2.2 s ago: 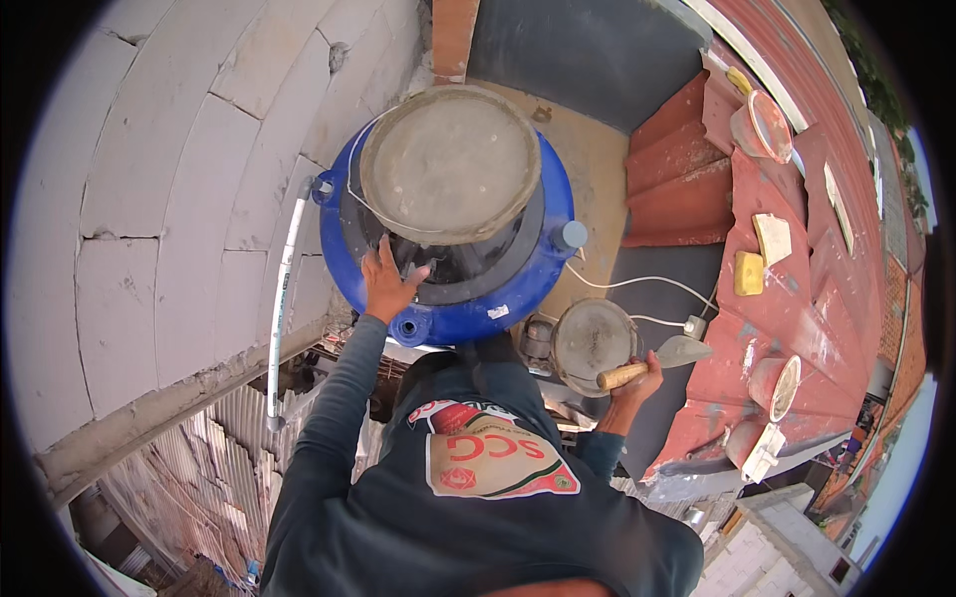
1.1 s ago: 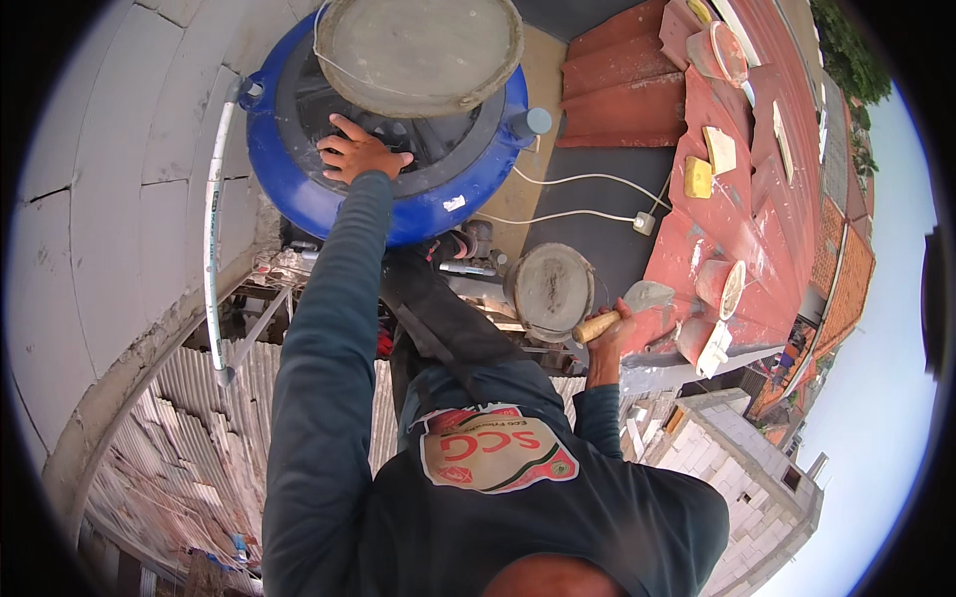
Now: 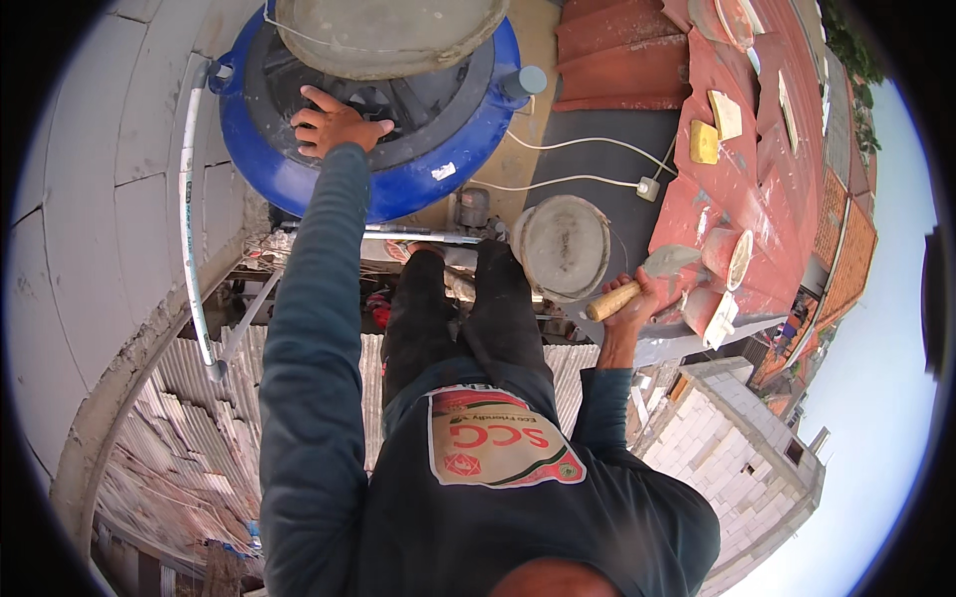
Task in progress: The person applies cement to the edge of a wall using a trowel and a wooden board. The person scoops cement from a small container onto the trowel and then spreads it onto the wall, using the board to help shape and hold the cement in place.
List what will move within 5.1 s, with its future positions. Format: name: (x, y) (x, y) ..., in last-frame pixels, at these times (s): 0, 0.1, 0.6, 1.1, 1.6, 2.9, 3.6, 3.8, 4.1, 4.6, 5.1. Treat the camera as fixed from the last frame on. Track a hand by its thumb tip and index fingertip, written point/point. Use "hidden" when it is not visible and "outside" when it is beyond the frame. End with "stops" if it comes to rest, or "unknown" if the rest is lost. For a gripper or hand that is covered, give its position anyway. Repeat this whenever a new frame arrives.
wooden-handled trowel: (642, 281) (641, 281) (732, 306) (761, 283) (763, 266) outside (522, 7) stops
small bucket of cement: (563, 248) (560, 249) (636, 265) (702, 241) stops
pale rectangular wooden board: (724, 115) (724, 115) (724, 115) (724, 115) (724, 115) (724, 115) (724, 115) (724, 115) (718, 117) (777, 85) (533, 84)
left hand: (387, 123)/(301, 89) (383, 125)/(298, 91) (337, 115)/(269, 85) (327, 127)/(262, 96) (310, 134)/(247, 103) (367, 134)/(283, 103) (315, 148)/(253, 118) (310, 156)/(248, 132) (333, 145)/(258, 111) (369, 134)/(282, 103) (371, 110)/(305, 88)
right hand: (642, 269)/(634, 279) (641, 270)/(633, 281) (730, 296)/(723, 298) (762, 274)/(754, 277) (757, 259)/(753, 258) (525, 17)/(517, 14) (675, 59)/(673, 59) (709, 139)/(705, 148) (734, 134)/(728, 133) (764, 123)/(766, 116) (677, 172)/(661, 137)

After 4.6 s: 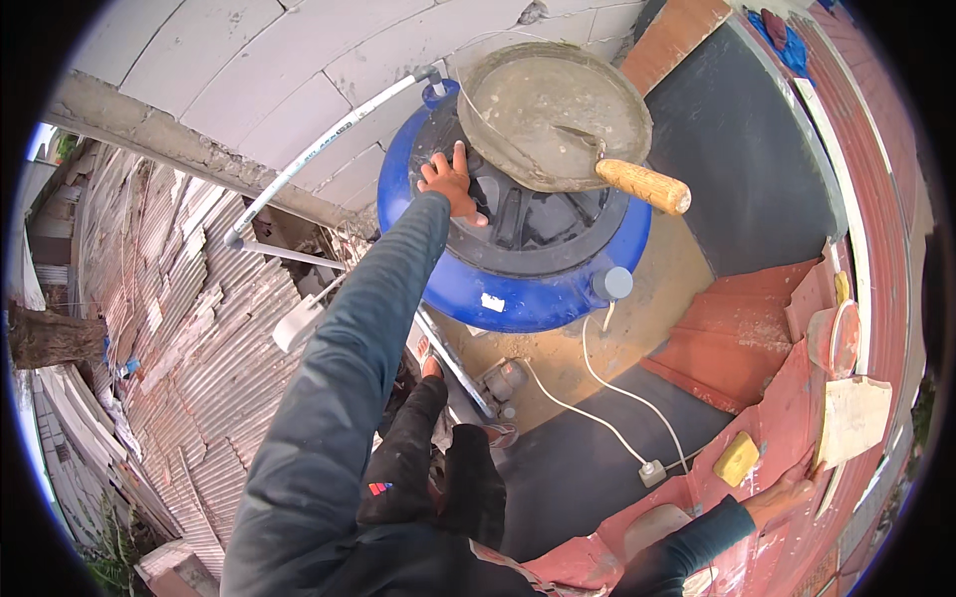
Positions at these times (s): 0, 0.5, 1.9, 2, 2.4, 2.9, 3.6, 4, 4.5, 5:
pale rectangular wooden board: (851, 421) (594, 237) (370, 237) (375, 233) (380, 231) (376, 226) (369, 220) stops
left hand: (485, 225)/(457, 145) (503, 211)/(479, 150) (360, 247)/(366, 244) (365, 240)/(371, 237) (373, 232)/(373, 229) (377, 232)/(377, 228) (402, 278)/(403, 284) (350, 337)/(349, 341) (338, 343)/(339, 346) (306, 359)/(309, 361)
right hand: (814, 462)/(821, 456) (677, 422)/(690, 382) (459, 181)/(472, 165) (460, 180)/(474, 164) (471, 178)/(488, 163) (452, 177)/(466, 161) (469, 185)/(482, 173) (466, 188)/(476, 177) stops

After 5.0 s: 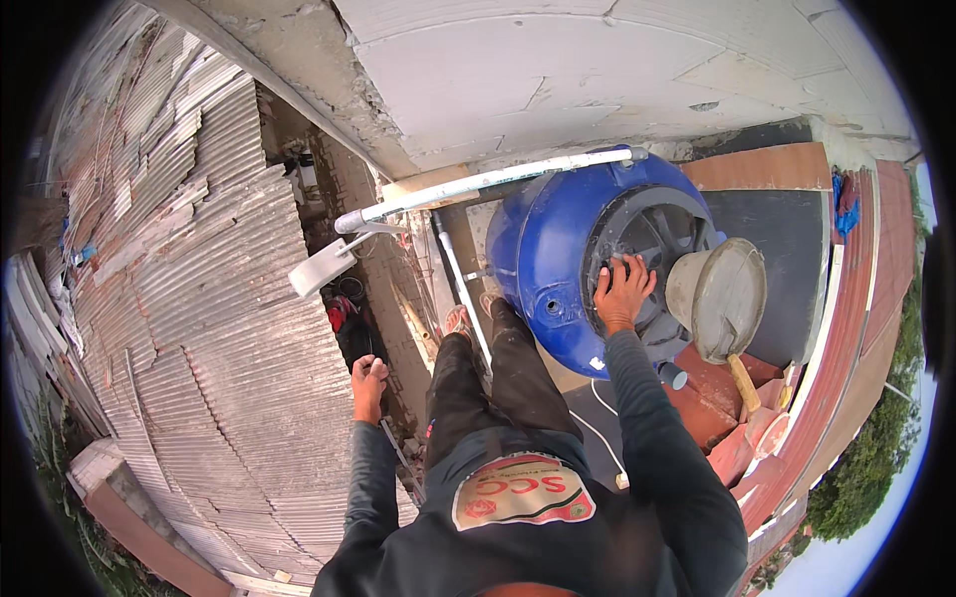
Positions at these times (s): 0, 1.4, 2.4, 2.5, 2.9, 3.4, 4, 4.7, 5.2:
wooden-handled trowel: (735, 360) (735, 360) (726, 350) (723, 343) (748, 339) (740, 330) (721, 334) (743, 366) (791, 367)
left hand: (379, 359)/(374, 356) (376, 240)/(380, 214) (382, 265)/(378, 243) (380, 265)/(376, 243) (367, 254)/(362, 230) (356, 243)/(350, 216) (349, 236)/(344, 206) (360, 230)/(354, 194) (361, 258)/(343, 226)
right hand: (607, 268)/(614, 260) (763, 334)/(763, 331) (735, 366)/(744, 359) (727, 361)/(741, 356) (756, 372)/(769, 357) (749, 342)/(755, 340) (733, 335)/(727, 352) (763, 370)/(747, 382) (809, 383)/(792, 395)

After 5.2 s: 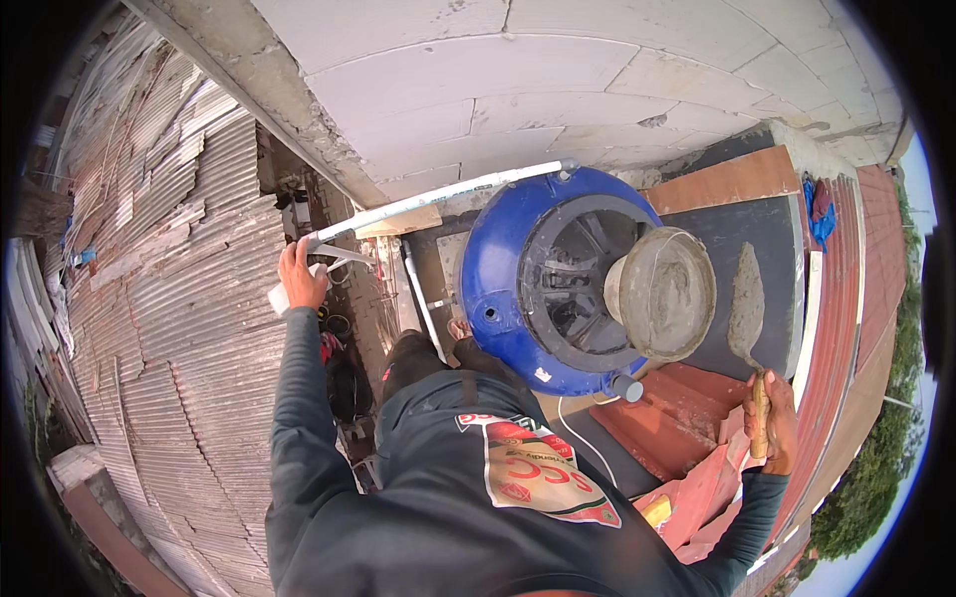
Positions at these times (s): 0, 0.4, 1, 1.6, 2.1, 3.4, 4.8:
wooden-handled trowel: (753, 358) (756, 337) (615, 260) (426, 277) (409, 243) (396, 191) (439, 289)
left hand: (321, 268)/(306, 237) (308, 342)/(288, 323) (374, 390)/(355, 377) (404, 429)/(394, 422) (435, 382)/(418, 379) (443, 388)/(426, 384) (419, 364)/(397, 359)
right hand: (772, 368)/(756, 385) (778, 344)/(761, 360) (651, 271)/(640, 294) (437, 275)/(446, 288) (409, 255)/(422, 254) (401, 185)/(412, 193) (445, 287)/(458, 297)

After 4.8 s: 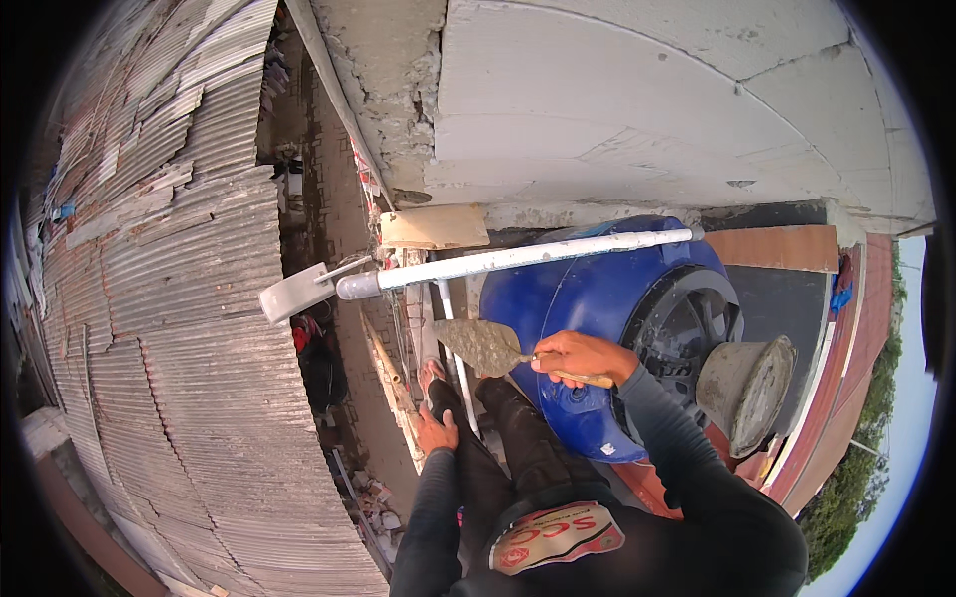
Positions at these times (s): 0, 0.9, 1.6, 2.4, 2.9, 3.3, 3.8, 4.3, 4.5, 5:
wooden-handled trowel: (523, 358) (781, 431) (758, 449) (784, 403) (747, 443) (759, 455) (765, 456) (762, 451) (758, 452) (766, 454)
left hand: (449, 412)/(422, 401) (397, 375)/(389, 365) (406, 383)/(398, 371) (630, 393)/(628, 368) (706, 409)/(709, 382) (706, 406)/(706, 380) (693, 396)/(688, 368) (767, 415)/(762, 382) (768, 411)/(760, 378) (750, 416)/(745, 383)
right hand: (537, 363)/(547, 374) (769, 459)/(780, 448) (765, 452)/(751, 461) (780, 421)/(784, 417) (751, 439)/(746, 451) (766, 452)/(753, 462) (774, 463)/(759, 461) (770, 458)/(758, 465) (768, 457)/(755, 464) (777, 461)/(765, 466)

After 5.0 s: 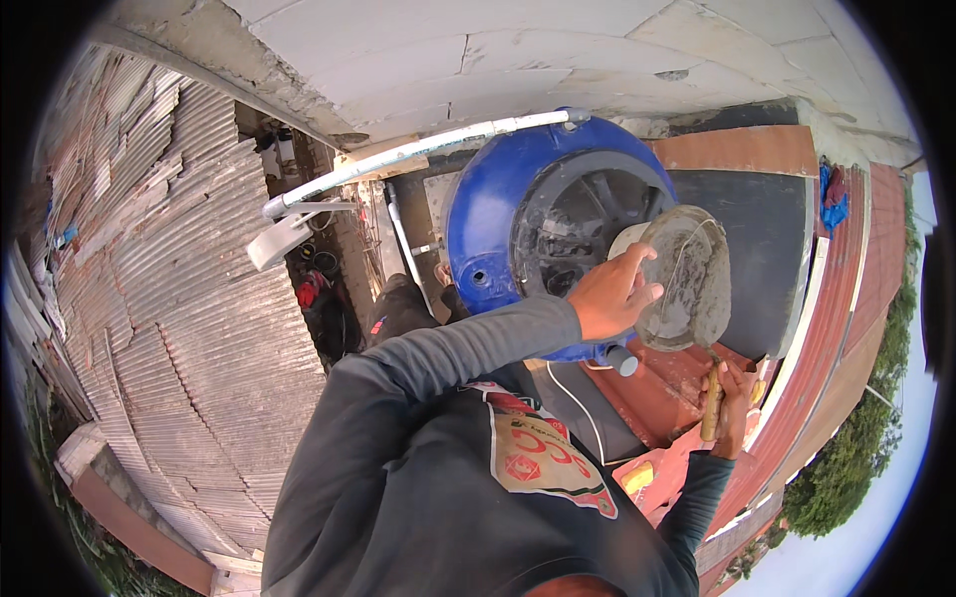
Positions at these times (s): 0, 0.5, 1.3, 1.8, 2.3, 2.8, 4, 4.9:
wooden-handled trowel: (711, 351) (726, 340) (723, 333) (692, 335) (709, 355) (697, 359) (691, 352) (723, 235)
left hand: (655, 291)/(646, 255) (556, 252)/(552, 230) (473, 229)/(472, 217) (445, 237)/(441, 226) (426, 233)/(422, 224) (407, 249)/(404, 243) (380, 249)/(375, 243) (387, 290)/(379, 286)
right hand: (725, 361)/(711, 367) (713, 364)/(719, 359) (707, 357)/(718, 351) (699, 332)/(690, 344) (721, 368)/(707, 377) (709, 363)/(697, 366) (701, 355)/(688, 365) (752, 253)/(736, 270)

